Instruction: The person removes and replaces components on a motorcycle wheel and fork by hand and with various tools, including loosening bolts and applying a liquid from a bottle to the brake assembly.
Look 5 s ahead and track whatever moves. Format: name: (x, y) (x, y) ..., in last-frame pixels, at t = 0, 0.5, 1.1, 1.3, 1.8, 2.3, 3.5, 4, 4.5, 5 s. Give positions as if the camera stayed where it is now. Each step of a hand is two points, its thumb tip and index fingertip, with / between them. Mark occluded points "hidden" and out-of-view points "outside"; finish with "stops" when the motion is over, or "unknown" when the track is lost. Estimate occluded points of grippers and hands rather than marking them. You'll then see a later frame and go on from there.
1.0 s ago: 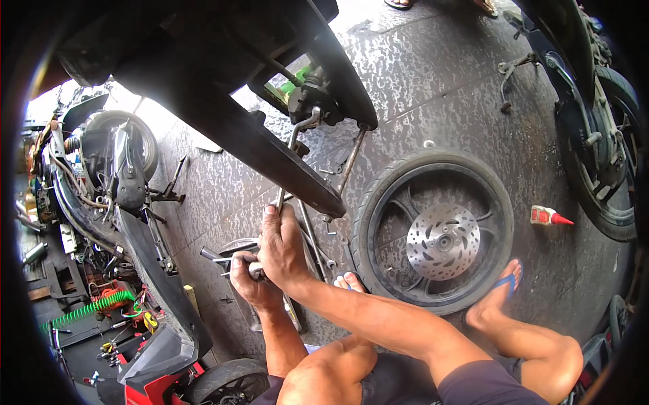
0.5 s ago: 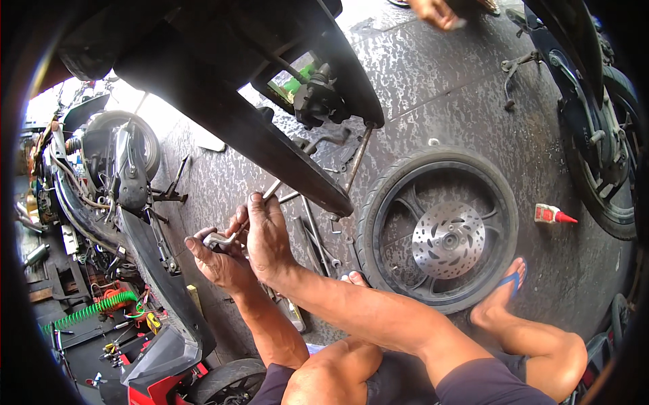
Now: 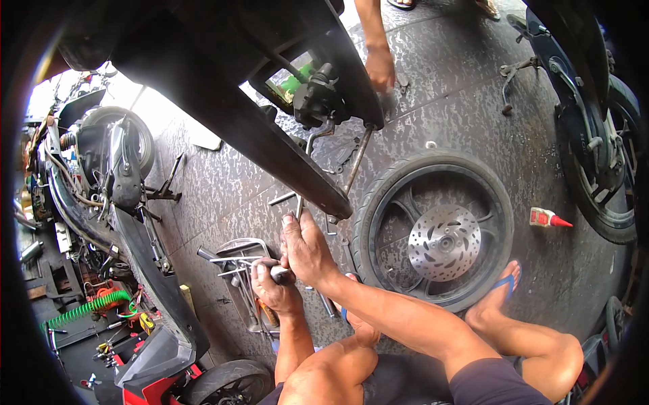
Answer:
long steel offset wrench: (301, 202) (322, 215) (326, 218) (319, 216) (310, 203) (375, 166) (416, 289) (401, 199) (363, 192) (378, 189)
left hand: (264, 262)/(278, 265) (305, 262)/(319, 261) (300, 249)/(312, 250) (287, 240)/(307, 244) (283, 241)/(301, 241) (284, 241)/(303, 242) (362, 270)/(361, 254) (311, 204)/(321, 201) (305, 209)/(318, 206) (303, 214)/(315, 211)
right hand: (286, 217)/(286, 225) (320, 221)/(325, 236) (313, 227)/(312, 242) (302, 227)/(301, 237) (307, 209)/(305, 212) (369, 182)/(373, 185) (442, 306)/(451, 297) (436, 236)/(431, 258) (384, 230)/(380, 234) (399, 227)/(382, 222)

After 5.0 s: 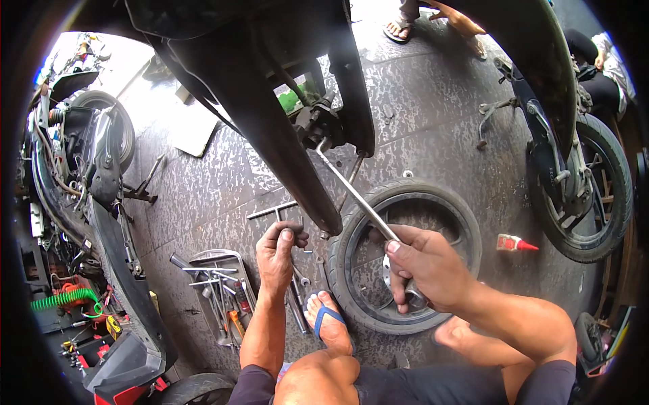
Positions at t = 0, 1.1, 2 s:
long steel offset wrench: (368, 211) (382, 178) (381, 172)
left hand: (289, 229)/(300, 228) (297, 212)/(298, 184) (339, 190)/(334, 190)
right hand: (387, 245)/(369, 241) (416, 200)/(420, 201) (411, 191)/(425, 191)

